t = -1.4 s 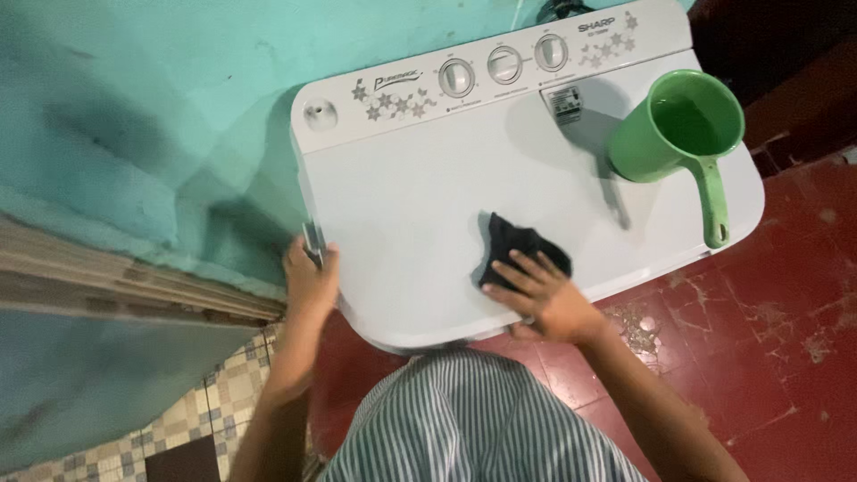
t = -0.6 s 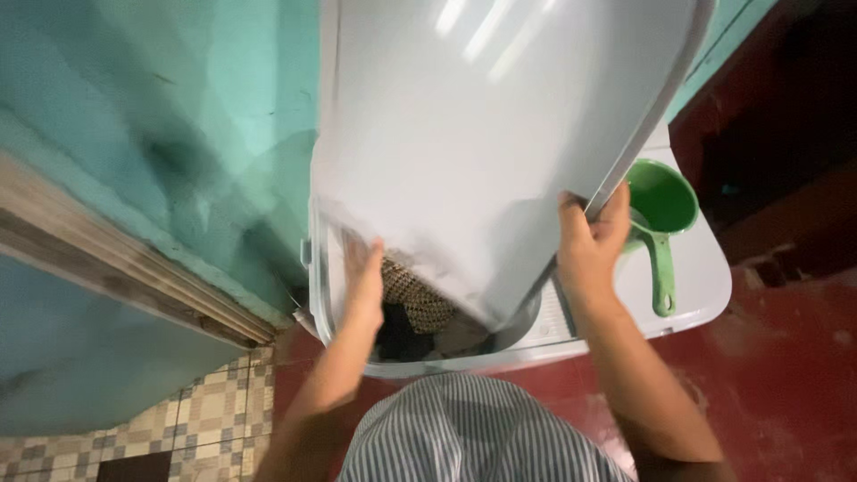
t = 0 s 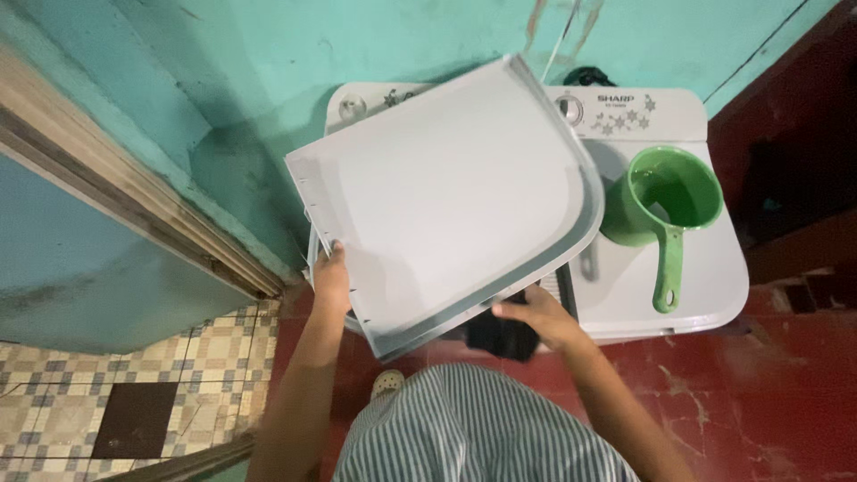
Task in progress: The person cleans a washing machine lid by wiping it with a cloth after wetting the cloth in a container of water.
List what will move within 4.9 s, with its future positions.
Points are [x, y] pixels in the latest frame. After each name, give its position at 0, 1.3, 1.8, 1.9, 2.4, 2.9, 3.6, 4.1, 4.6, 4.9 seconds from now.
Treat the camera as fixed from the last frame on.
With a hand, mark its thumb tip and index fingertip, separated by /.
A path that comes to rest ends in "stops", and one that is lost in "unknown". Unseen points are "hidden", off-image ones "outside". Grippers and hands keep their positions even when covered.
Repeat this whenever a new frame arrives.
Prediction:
white washing machine lid: [442, 204] [459, 246] [492, 228] [492, 228] [492, 228] [492, 228] [492, 228] [492, 228] [477, 234] [471, 231]
black cloth: [503, 335] [696, 208] [653, 219] [654, 224] [637, 240] [685, 219] [723, 183] [657, 178] [510, 218] [493, 204]
left hand: [337, 246]/[343, 244] [352, 226]/[339, 233] [558, 211]/[556, 187] [620, 212]/[612, 187] [651, 223]/[641, 217] [656, 223]/[646, 210] [645, 217]/[627, 205] [430, 220]/[416, 195] [354, 238]/[353, 246] [349, 234]/[352, 243]
right hand: [503, 300]/[498, 287] [710, 180]/[707, 183] [659, 235]/[645, 221] [658, 243]/[648, 238] [646, 260]/[645, 263] [670, 230]/[680, 213] [703, 167]/[707, 190] [630, 189]/[676, 153] [482, 259]/[484, 218] [471, 230]/[472, 198]

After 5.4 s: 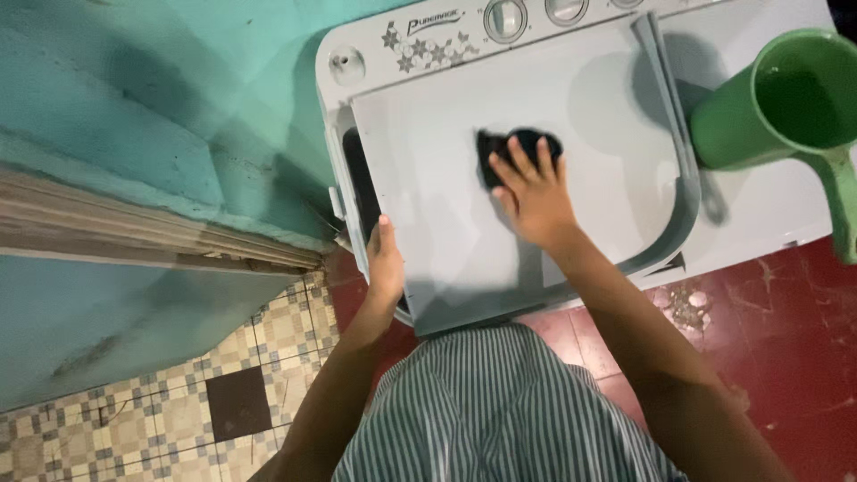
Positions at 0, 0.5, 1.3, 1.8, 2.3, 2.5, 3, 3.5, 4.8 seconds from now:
white washing machine lid: [522, 181] [510, 172] [509, 168] [506, 174] [510, 172] [511, 172] [516, 177] stops
black cloth: [518, 158] [476, 144] [569, 157] [592, 133] [508, 147] [518, 129] [596, 65] [465, 73] [523, 185]
left hand: [381, 221]/[397, 217] [368, 211]/[389, 204] [364, 201]/[372, 206] [363, 205]/[376, 204] [366, 205]/[378, 205] [368, 204]/[377, 207] [373, 209]/[381, 218] [371, 209]/[389, 221] [372, 203]/[377, 207]
right hand: [496, 191]/[493, 158] [451, 179]/[447, 143] [543, 193]/[540, 157] [553, 173]/[555, 136] [496, 189]/[486, 153] [492, 167]/[492, 130] [562, 88]/[572, 56] [441, 102]/[437, 70] [497, 226]/[490, 193]

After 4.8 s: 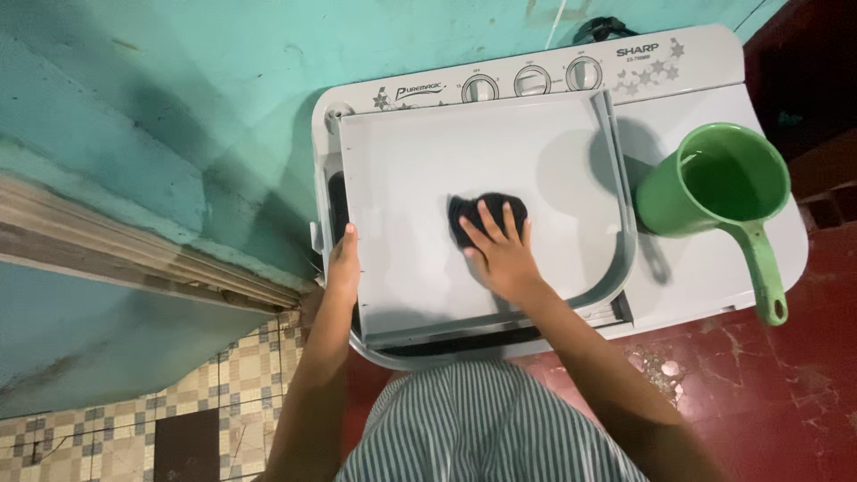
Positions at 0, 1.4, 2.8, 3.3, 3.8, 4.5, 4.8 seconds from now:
black cloth: [487, 220] [390, 240] [459, 292] [501, 279] [568, 239] [487, 237] [543, 192]
right hand: [463, 255]/[458, 225] [381, 280]/[366, 250] [460, 338]/[450, 326] [489, 333]/[483, 303] [520, 270]/[538, 229] [466, 278]/[466, 238] [503, 219]/[511, 186]

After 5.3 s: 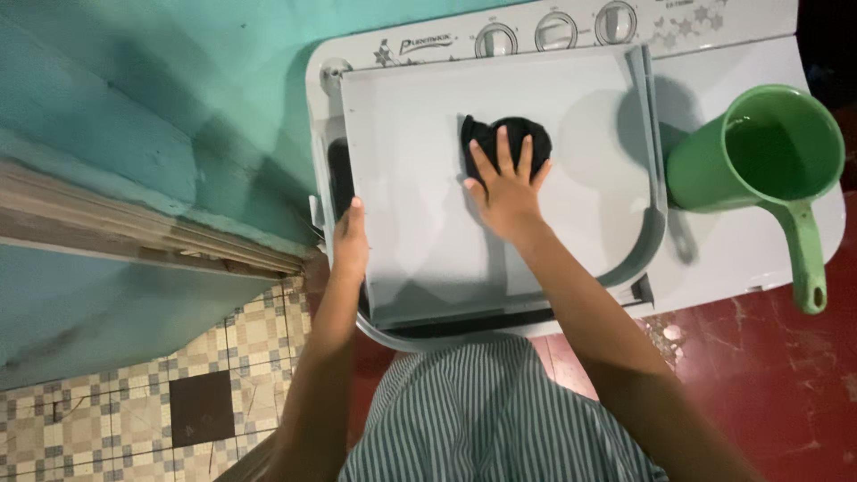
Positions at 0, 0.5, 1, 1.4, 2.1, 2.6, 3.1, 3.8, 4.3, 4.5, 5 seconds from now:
white washing machine lid: [502, 182] [510, 184] [511, 186] [508, 189] [513, 200] [507, 200] [511, 200] [507, 195] [509, 192] stops
black cloth: [505, 147] [415, 125] [406, 96] [395, 93] [608, 90] [474, 186] [454, 217] [407, 205] [406, 205] [407, 212] [405, 175]
right hand: [466, 182]/[469, 146] [390, 167]/[385, 131] [379, 130]/[376, 99] [370, 117]/[365, 90] [574, 103]/[582, 78] [454, 229]/[444, 200] [444, 264]/[427, 238] [394, 252]/[379, 223] [390, 251]/[376, 226] [393, 256]/[381, 230] [387, 215]/[378, 193]

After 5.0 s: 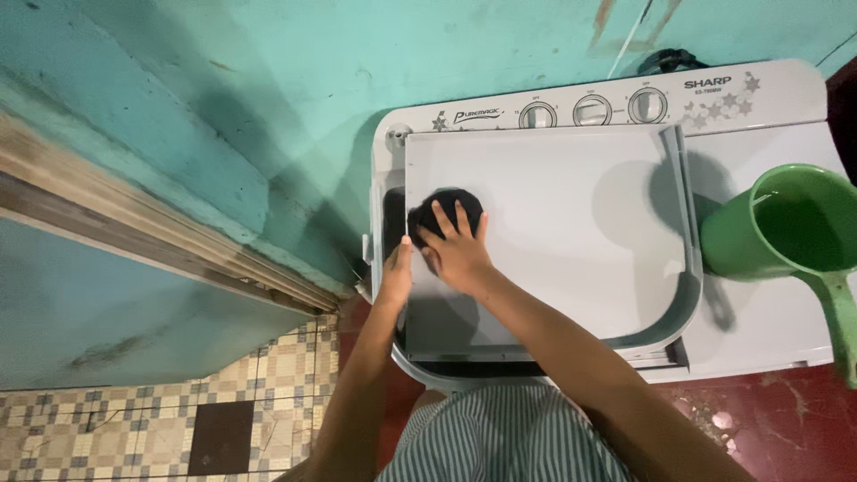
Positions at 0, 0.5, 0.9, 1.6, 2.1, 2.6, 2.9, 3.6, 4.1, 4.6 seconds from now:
black cloth: [446, 217] [443, 270] [446, 315] [541, 306] [595, 259] [559, 248] [500, 264] [537, 237] [550, 233] [550, 239]
right hand: [427, 252]/[421, 232] [434, 313]/[419, 293] [446, 360]/[432, 346] [514, 355]/[513, 317] [547, 278]/[566, 244] [539, 280]/[531, 255] [488, 298]/[476, 280] [511, 265]/[516, 226] [519, 268]/[511, 239] [509, 278]/[507, 245]

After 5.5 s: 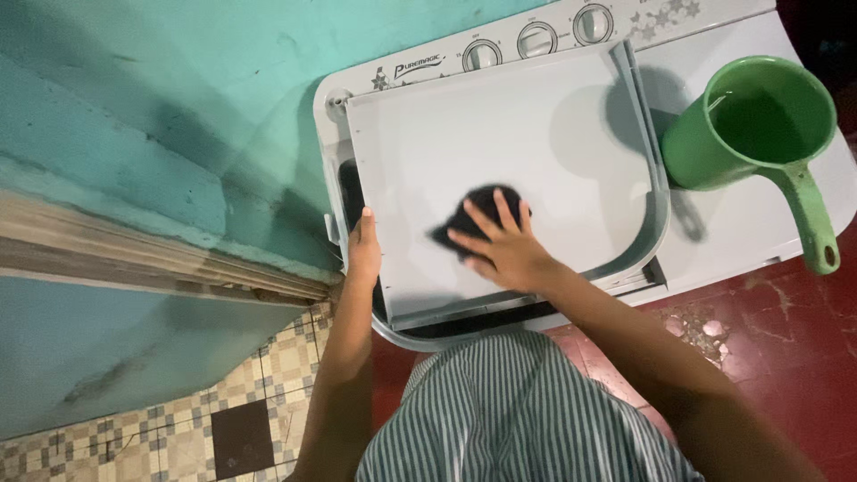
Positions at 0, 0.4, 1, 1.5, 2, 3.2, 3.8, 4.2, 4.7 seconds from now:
white washing machine lid: [505, 187] [510, 192] [510, 185] [519, 179] [518, 192] [524, 193] [513, 195] [509, 199] [505, 202]
black cloth: [481, 220] [500, 193] [461, 205] [443, 196] [421, 199] [404, 118] [546, 108] [480, 236] [481, 247]
left hand: [365, 210]/[370, 214] [371, 209]/[373, 213] [372, 208]/[377, 210] [382, 212]/[389, 213] [385, 214]/[393, 212] [386, 219]/[399, 221] [376, 216]/[383, 215] [374, 216]/[382, 222] [372, 218]/[377, 226]
right hand: [468, 259]/[454, 230] [473, 235]/[467, 199] [440, 253]/[430, 221] [423, 240]/[415, 206] [403, 236]/[393, 208] [381, 148]/[375, 121] [517, 128]/[523, 100] [472, 281]/[458, 252] [475, 286]/[456, 256]

